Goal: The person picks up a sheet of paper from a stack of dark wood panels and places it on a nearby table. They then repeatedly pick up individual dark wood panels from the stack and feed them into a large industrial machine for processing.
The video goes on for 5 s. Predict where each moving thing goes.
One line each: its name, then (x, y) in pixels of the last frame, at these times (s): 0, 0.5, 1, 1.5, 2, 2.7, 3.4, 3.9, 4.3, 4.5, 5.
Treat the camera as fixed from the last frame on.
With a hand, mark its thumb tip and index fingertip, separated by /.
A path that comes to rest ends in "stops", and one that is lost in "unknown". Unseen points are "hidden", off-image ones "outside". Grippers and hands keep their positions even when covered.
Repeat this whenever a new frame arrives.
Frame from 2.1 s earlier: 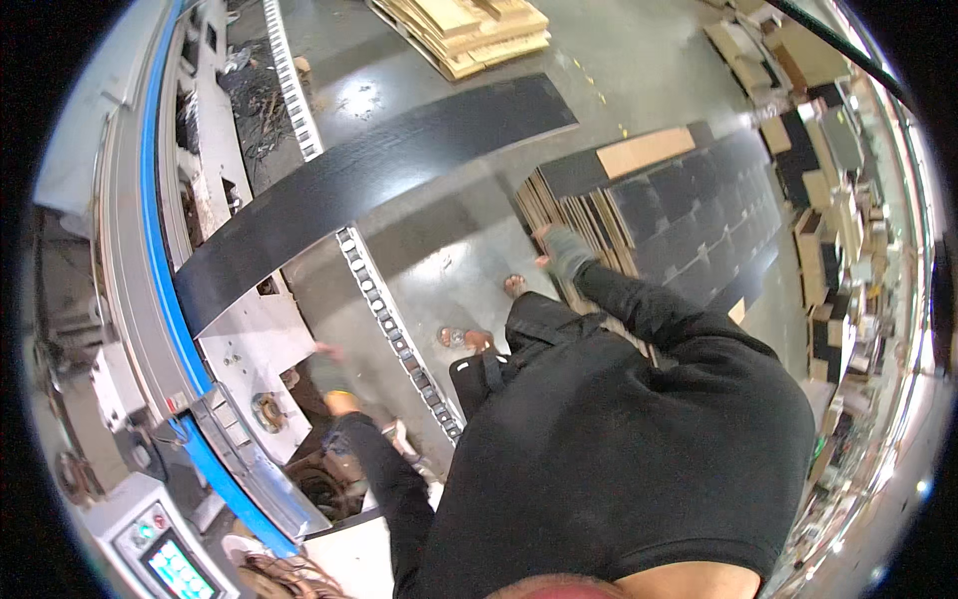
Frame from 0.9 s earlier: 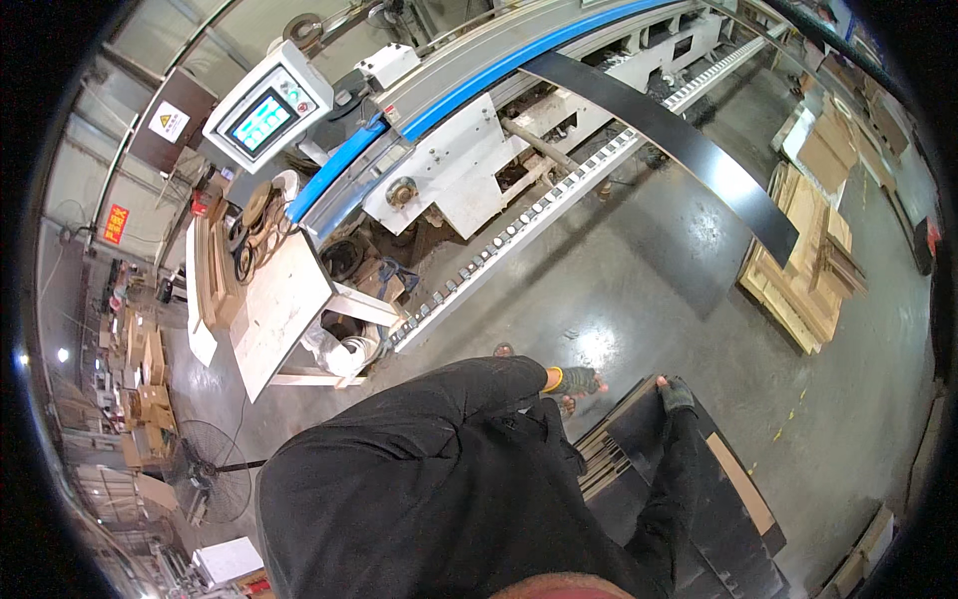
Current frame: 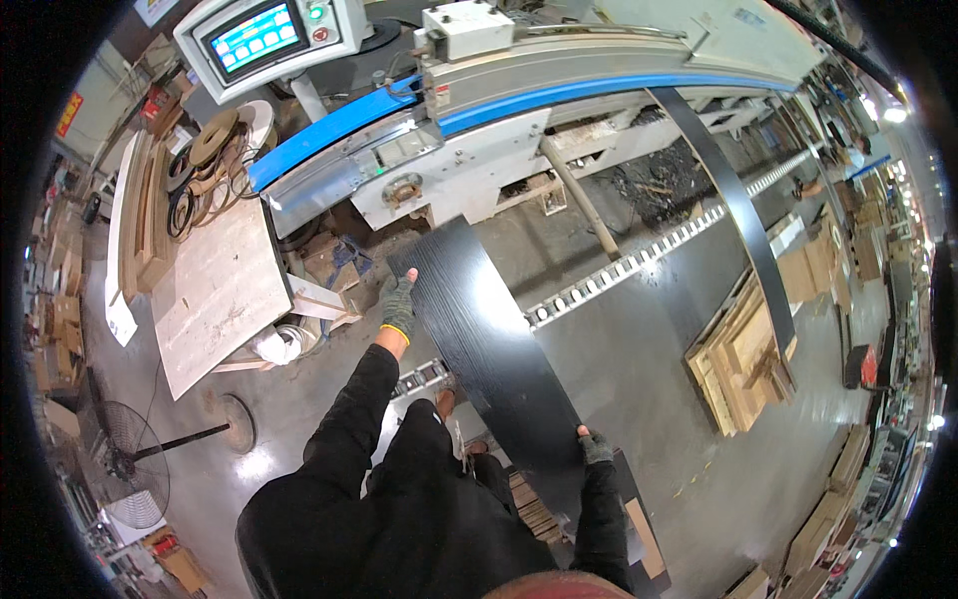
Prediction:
long dark wood panel: (506, 371) (443, 261) (420, 208) (424, 183) (474, 191) (719, 217) stops
left hand: (422, 272)/(420, 274) (412, 210)/(407, 214) (412, 193)/(410, 201) (415, 187)/(412, 197) (453, 162)/(441, 175) (452, 345)/(442, 344) (376, 204)/(373, 206) (460, 385)/(448, 360) (454, 371)/(444, 354) (459, 372)/(442, 355) (459, 360)/(432, 340)
right hand: (581, 430)/(584, 434) (532, 334)/(543, 352) (479, 246)/(503, 250) (480, 234)/(500, 246) (518, 210)/(543, 222) (487, 339)/(495, 337) (481, 317)/(493, 320) (481, 327)/(490, 320) (491, 317)/(499, 304) (569, 391)/(588, 377) (600, 520)/(614, 509)

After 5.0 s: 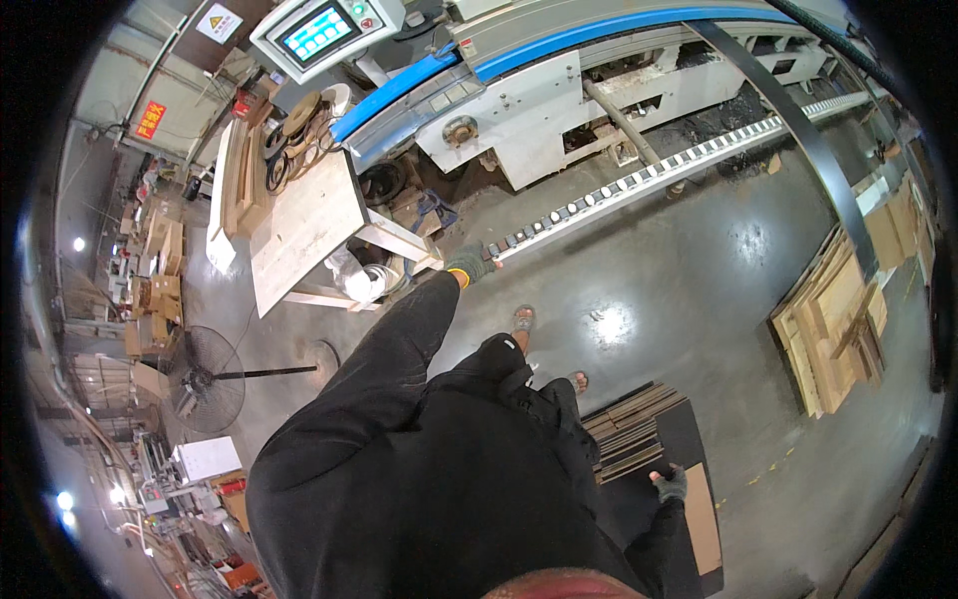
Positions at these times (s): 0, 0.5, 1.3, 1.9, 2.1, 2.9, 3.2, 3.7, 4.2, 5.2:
long dark wood panel: (647, 536) (646, 527) (603, 346) (512, 207) (499, 187) (505, 184) (507, 176) (558, 169) (758, 173) (758, 173)
long dark wood panel: hidden hidden hidden hidden hidden hidden hidden hidden (662, 526) (691, 568)
left hand: (501, 267)/(480, 251) (524, 269)/(506, 238) (543, 281)/(565, 294) (481, 178)/(482, 194) (454, 142)/(458, 157) (455, 127)/(452, 137) (456, 125)/(453, 139) (509, 98)/(505, 117) (528, 114)/(531, 129) (479, 258)/(463, 245)
right hand: (652, 475)/(670, 465) (675, 457)/(679, 462) (620, 254)/(627, 271) (500, 125)/(512, 134) (488, 124)/(509, 128) (512, 157)/(527, 168) (510, 148)/(525, 162) (568, 131)/(587, 142) (577, 293)/(592, 285) (654, 445)/(667, 445)

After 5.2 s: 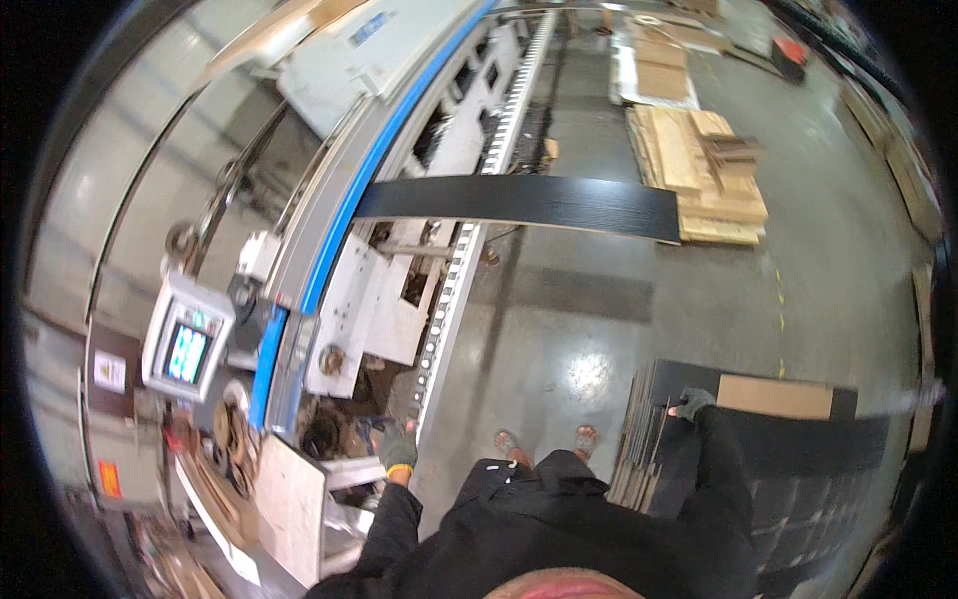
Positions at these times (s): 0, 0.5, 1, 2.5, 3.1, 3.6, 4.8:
long dark wood panel: (787, 446) (678, 433) (467, 397) (415, 359) (461, 313) (460, 100) (460, 100)
long dark wood panel: hidden hidden hidden hidden hidden (726, 430) (782, 447)
left hand: (411, 425)/(397, 425) (540, 424)/(553, 427) (440, 385)/(453, 388) (326, 348)/(335, 352) (338, 290)/(352, 301) (388, 295)/(393, 300) (497, 399)/(490, 386)
right hand: (671, 413)/(683, 401) (601, 362)/(616, 355) (423, 312)/(450, 311) (356, 331)/(373, 330) (377, 274)/(398, 261) (555, 411)/(568, 395) (653, 394)/(667, 387)

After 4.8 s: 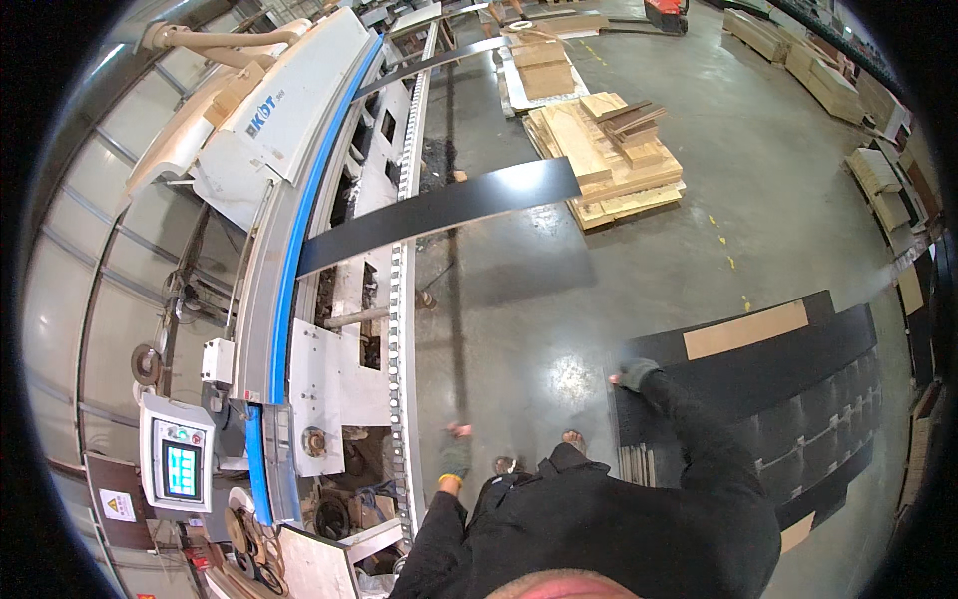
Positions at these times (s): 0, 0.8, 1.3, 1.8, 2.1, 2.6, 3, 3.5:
long dark wood panel: (756, 374) (510, 426) (391, 451) (365, 440) (354, 440) (367, 421) (381, 374) (389, 320)
left hand: (469, 436)/(459, 427) (361, 452)/(375, 443) (327, 461)/(337, 462) (317, 445)/(328, 452) (306, 445)/(315, 450) (304, 428)/(315, 441) (311, 393)/(318, 408) (400, 568)/(404, 573)
right hand: (613, 380)/(626, 369) (589, 395)/(607, 378) (465, 416)/(491, 412) (398, 417)/(403, 381) (364, 423)/(380, 414) (373, 404)/(390, 392) (374, 359)/(382, 333) (488, 479)/(490, 471)

